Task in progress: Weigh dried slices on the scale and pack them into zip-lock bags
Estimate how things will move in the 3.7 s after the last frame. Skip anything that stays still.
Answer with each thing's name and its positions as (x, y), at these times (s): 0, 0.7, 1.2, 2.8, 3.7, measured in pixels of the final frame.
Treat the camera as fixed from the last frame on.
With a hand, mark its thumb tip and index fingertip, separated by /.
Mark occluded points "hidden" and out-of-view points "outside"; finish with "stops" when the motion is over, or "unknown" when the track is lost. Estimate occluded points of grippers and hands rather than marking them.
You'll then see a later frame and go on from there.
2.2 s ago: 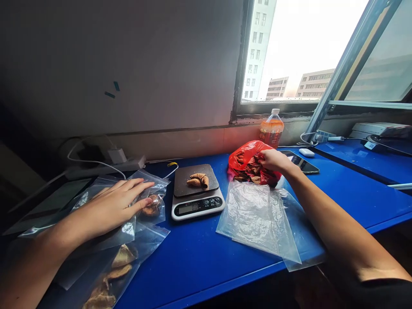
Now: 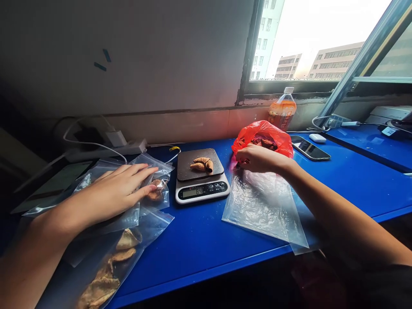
clear zip-lock bag: (264, 208) (264, 208) (264, 208) (264, 208) (246, 252)
right hand: (241, 165)/(242, 169) (214, 154)/(208, 158) (247, 163)/(246, 164) (251, 167)/(251, 168) (205, 180)/(198, 181)

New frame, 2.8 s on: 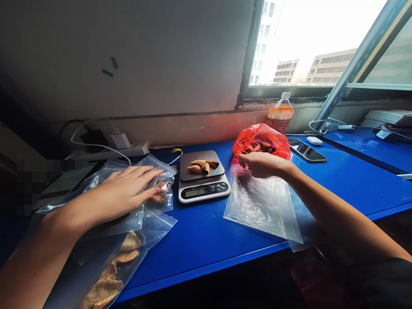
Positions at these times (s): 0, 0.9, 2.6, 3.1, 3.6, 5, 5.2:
clear zip-lock bag: (263, 204) (247, 247) (346, 121) (240, 218) (199, 246) (174, 267) (186, 273)
clear zip-lock bag: hidden (210, 240) (271, 198) (261, 215) stops
right hand: (251, 168)/(251, 169) (207, 180)/(201, 181) outside/(387, 12) (218, 142)/(216, 137) (189, 154)/(185, 150) (178, 207)/(183, 219) (185, 226)/(182, 238)

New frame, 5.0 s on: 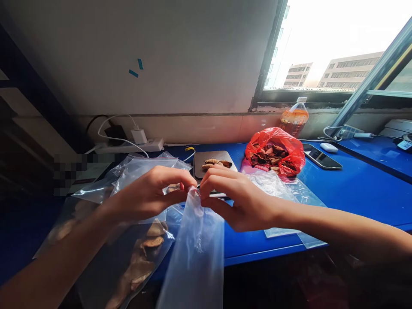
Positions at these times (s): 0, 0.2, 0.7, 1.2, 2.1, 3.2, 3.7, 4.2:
curled dried slices: (212, 165) (212, 165) (212, 165) (212, 165) (210, 183) (227, 223) (228, 236) (224, 232)
small dark dried slice: (226, 164) (226, 164) hidden hidden (222, 177) (233, 251) (232, 270) (227, 265)
clear zip-lock bag: (195, 253) (203, 262) (213, 238) (213, 248) (204, 255) (222, 225) (218, 241) (216, 236)
left hand: (192, 191)/(193, 198) (189, 209)/(191, 214) (185, 203)/(172, 212) (193, 205)/(200, 211) (197, 200)/(198, 207) (199, 177)/(198, 166) (207, 182)/(198, 174) (196, 178)/(198, 185)
right hand: (204, 199)/(209, 209) (211, 215)/(210, 226) (221, 177)/(223, 177) (231, 161)/(228, 160) (212, 191)/(214, 179) (217, 176)/(204, 157) (208, 184)/(192, 158) (208, 181)/(194, 160)

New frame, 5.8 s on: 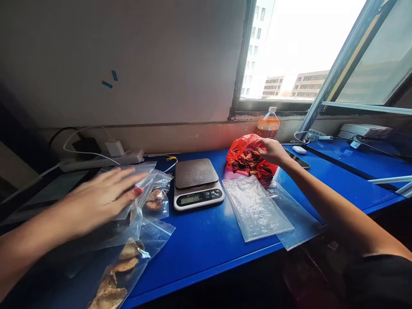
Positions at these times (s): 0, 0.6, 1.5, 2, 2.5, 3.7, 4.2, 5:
cup-shaped dried slice: hidden (243, 163) (195, 172) stops
left hand: (137, 189)/(144, 174) (150, 178)/(151, 166) (149, 191)/(156, 184) (150, 190)/(156, 185) (150, 191)/(157, 185) (148, 191)/(156, 185) (149, 193)/(157, 186) (148, 195)/(158, 185)
right hand: (259, 151)/(255, 150) (250, 164)/(243, 161) (258, 163)/(253, 164) (242, 166)/(236, 170) (249, 155)/(247, 159) (245, 150)/(236, 143) (240, 154)/(240, 158) (236, 160)/(234, 161)

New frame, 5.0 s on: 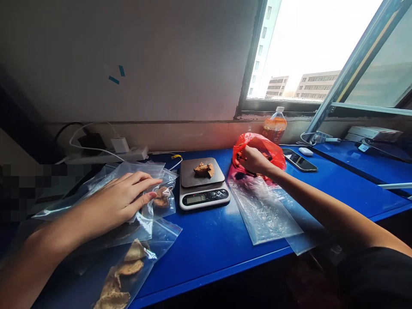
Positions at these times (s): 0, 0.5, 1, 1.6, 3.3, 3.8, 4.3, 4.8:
right hand: (241, 159)/(239, 160) (250, 162)/(247, 163) (254, 154)/(253, 156) (253, 158)/(251, 161) (268, 150)/(263, 149) (253, 159)/(255, 159) (256, 150)/(256, 151) (260, 148)/(256, 140)

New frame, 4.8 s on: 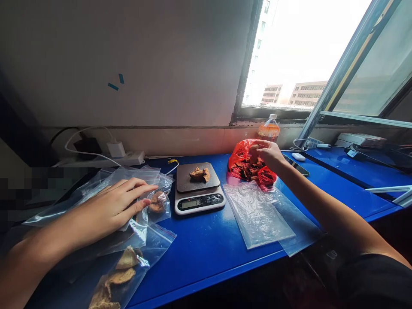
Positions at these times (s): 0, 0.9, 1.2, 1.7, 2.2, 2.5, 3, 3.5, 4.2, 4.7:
clear zip-lock bag: (257, 213) (257, 213) (257, 213) (257, 213) (257, 213) (257, 213) (257, 213) (236, 233) (175, 254) (199, 271)
pale oval dried slice: hidden (224, 169) (215, 179) (211, 178) (211, 178) (211, 178) (211, 178) (211, 178) hidden hidden
left hand: (148, 198)/(158, 187) (149, 200)/(159, 191) (148, 203)/(160, 192) (148, 203)/(160, 192) (147, 203)/(159, 191) (150, 201)/(160, 190) (150, 202)/(160, 192) (183, 188)/(194, 175) (178, 201)/(181, 199) (181, 205)/(181, 209)
right hand: (255, 153)/(251, 146) (222, 174)/(218, 170) (216, 172)/(210, 171) (214, 177)/(213, 178) (220, 166)/(219, 169) (241, 180)/(242, 183) (239, 186)/(236, 186) (224, 181)/(225, 185) (198, 193)/(204, 196) (194, 202)/(200, 206)

